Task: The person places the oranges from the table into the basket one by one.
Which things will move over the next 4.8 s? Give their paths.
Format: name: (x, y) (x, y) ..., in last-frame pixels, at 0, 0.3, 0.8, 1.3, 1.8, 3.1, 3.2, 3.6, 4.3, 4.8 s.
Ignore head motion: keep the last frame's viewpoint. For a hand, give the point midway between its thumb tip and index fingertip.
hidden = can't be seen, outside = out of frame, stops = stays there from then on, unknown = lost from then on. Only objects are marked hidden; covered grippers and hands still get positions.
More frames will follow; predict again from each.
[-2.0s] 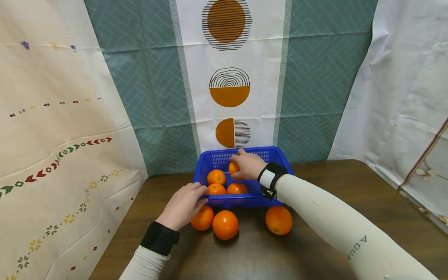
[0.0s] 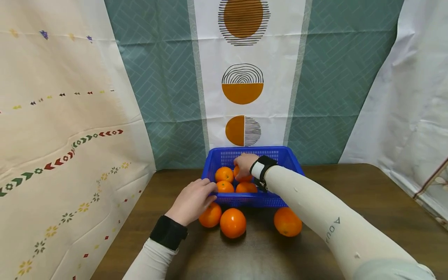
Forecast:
right hand: (233, 173) (233, 173) (234, 175) (233, 174) (235, 173) (237, 171) (238, 172) (243, 180) (252, 198) (259, 212)

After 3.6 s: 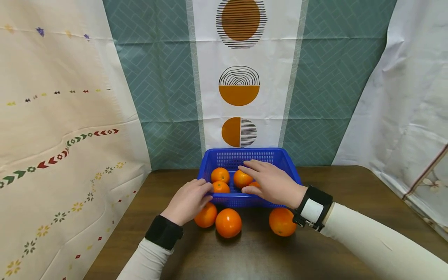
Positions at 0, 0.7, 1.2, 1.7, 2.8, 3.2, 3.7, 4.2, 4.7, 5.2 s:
right hand: (239, 180) (247, 198) (255, 212) (263, 221) (270, 224) stops

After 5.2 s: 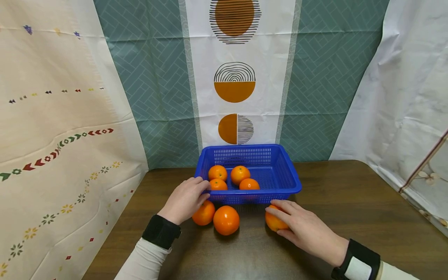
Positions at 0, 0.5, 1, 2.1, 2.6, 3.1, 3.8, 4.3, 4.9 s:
orange: (279, 219) (276, 214) (278, 194) (279, 176) (276, 172) (275, 173) (271, 175) (268, 178) (265, 182)
right hand: (269, 223) (268, 219) (271, 199) (272, 178) (269, 174) (267, 173) (264, 176) (261, 179) (258, 182)

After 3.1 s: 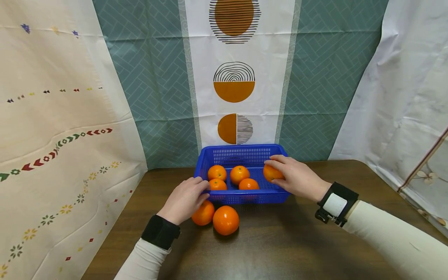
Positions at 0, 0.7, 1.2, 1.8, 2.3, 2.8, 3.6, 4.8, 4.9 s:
orange: (274, 173) (271, 175) (268, 178) (265, 181) (263, 184) stops
right hand: (267, 173) (263, 176) (261, 179) (257, 182) (256, 182) (255, 184) (255, 182) (259, 179) (260, 178)

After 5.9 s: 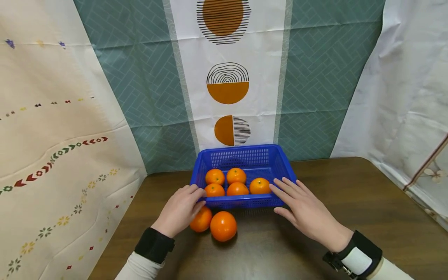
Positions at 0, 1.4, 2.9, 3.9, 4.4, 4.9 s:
left hand: (203, 202) (203, 202) (183, 199) (188, 199) stops

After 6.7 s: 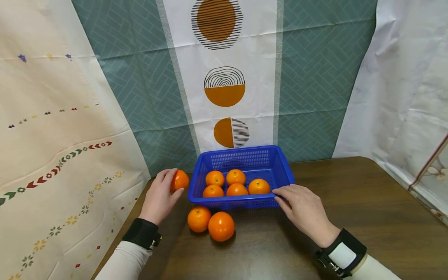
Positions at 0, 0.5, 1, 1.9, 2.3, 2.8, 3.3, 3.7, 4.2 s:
orange: (178, 181) (190, 172) (206, 167) (231, 162) (239, 157) (251, 157) (254, 159) (255, 164) (257, 170)
left hand: (178, 180) (190, 171) (207, 166) (232, 159) (241, 154) (252, 154) (255, 157) (257, 162) (259, 168)

